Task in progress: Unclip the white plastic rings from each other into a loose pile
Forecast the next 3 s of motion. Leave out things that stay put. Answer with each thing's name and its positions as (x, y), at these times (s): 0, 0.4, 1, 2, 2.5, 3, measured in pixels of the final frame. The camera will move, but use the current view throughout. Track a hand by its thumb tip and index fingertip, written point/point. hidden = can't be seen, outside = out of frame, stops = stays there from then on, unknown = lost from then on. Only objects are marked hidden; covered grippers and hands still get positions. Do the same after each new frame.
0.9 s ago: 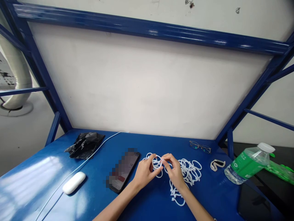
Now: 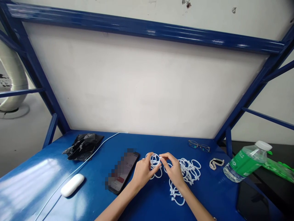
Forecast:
white plastic ring: hidden (168, 169) hidden (167, 169) (166, 166) (165, 161)
left hand: (159, 163)/(155, 156) (155, 162)/(153, 155) (156, 163)/(156, 157) (155, 166)/(157, 166) (157, 161)/(155, 167) (151, 159)/(158, 162)
right hand: (162, 158)/(159, 157) (168, 155)/(163, 155) (159, 161)/(159, 163) (169, 164)/(164, 165) (171, 159)/(166, 162) (166, 154)/(163, 156)

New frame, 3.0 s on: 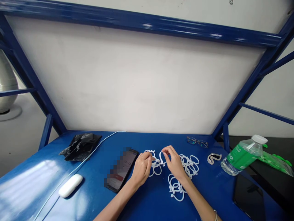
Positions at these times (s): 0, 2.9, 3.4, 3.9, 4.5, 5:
white plastic ring: (163, 158) (154, 161) (154, 161) (154, 160) (154, 156) (153, 154)
left hand: (149, 157)/(156, 159) (158, 164)/(156, 153) (159, 164)/(156, 153) (158, 163)/(156, 153) (156, 156)/(157, 154) (151, 151)/(152, 164)

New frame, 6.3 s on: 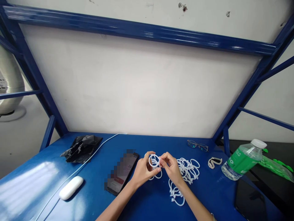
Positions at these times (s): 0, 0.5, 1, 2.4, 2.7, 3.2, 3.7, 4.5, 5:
white plastic ring: hidden hidden hidden hidden hidden hidden (169, 170) (159, 160) (157, 162)
left hand: (161, 167)/(156, 157) (160, 166)/(155, 162) (160, 167)/(154, 163) (159, 167)/(151, 167) (159, 166)/(155, 162) (156, 162)/(152, 159) (155, 164)/(153, 158) (158, 162)/(160, 164) (155, 159)/(155, 167)
right hand: (160, 159)/(160, 161) (158, 163)/(156, 162) (160, 162)/(159, 165) (160, 163)/(161, 170) (160, 161)/(160, 168) (174, 173)/(169, 172) (171, 166)/(169, 168) (161, 158)/(162, 157) (161, 159)/(159, 164)

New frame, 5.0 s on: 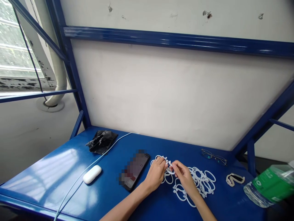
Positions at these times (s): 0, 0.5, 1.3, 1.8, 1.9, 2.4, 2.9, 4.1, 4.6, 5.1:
left hand: (167, 163)/(166, 171) (170, 168)/(171, 158) (172, 172)/(170, 163) (172, 172)/(169, 161) (172, 171)/(169, 161) (170, 169)/(167, 160) (171, 172)/(167, 164) stops

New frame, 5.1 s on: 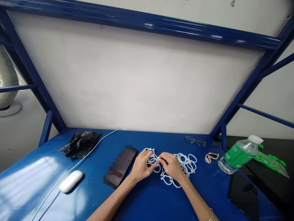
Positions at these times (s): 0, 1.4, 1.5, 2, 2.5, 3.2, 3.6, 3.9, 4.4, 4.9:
white plastic ring: hidden hidden hidden hidden hidden hidden hidden (166, 165) (168, 159) (164, 165)
left hand: (159, 163)/(155, 156) (159, 163)/(155, 157) (159, 163)/(155, 157) (159, 164)/(154, 157) (158, 163)/(155, 157) (152, 157)/(152, 150) (150, 154)/(150, 155) (150, 153)/(149, 160) (153, 154)/(150, 162) (154, 156)/(151, 163)
right hand: (160, 158)/(160, 163) (159, 157)/(160, 163) (159, 157)/(160, 163) (160, 158)/(161, 164) (160, 157)/(161, 163) (168, 165)/(162, 165) (167, 165)/(163, 168) (169, 162)/(164, 165) (168, 153)/(164, 155) (163, 152)/(160, 152)

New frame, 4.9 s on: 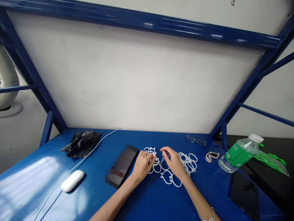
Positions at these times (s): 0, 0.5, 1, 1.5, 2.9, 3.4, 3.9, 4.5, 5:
white plastic ring: (165, 164) (164, 165) (165, 163) (160, 158) (155, 157) stops
left hand: (155, 155)/(151, 163) (155, 156)/(153, 160) (156, 156)/(154, 160) (157, 158)/(154, 162) (156, 157)/(154, 155) (159, 160)/(155, 151) (159, 159)/(155, 152) (159, 161)/(153, 159) (159, 161)/(153, 158)
right hand: (164, 151)/(160, 152) (167, 160)/(161, 159) (169, 158)/(164, 159) (164, 153)/(161, 154) (162, 154)/(157, 152) (161, 155)/(158, 155) (161, 155)/(158, 155) (161, 155)/(159, 156) (161, 155)/(160, 157)

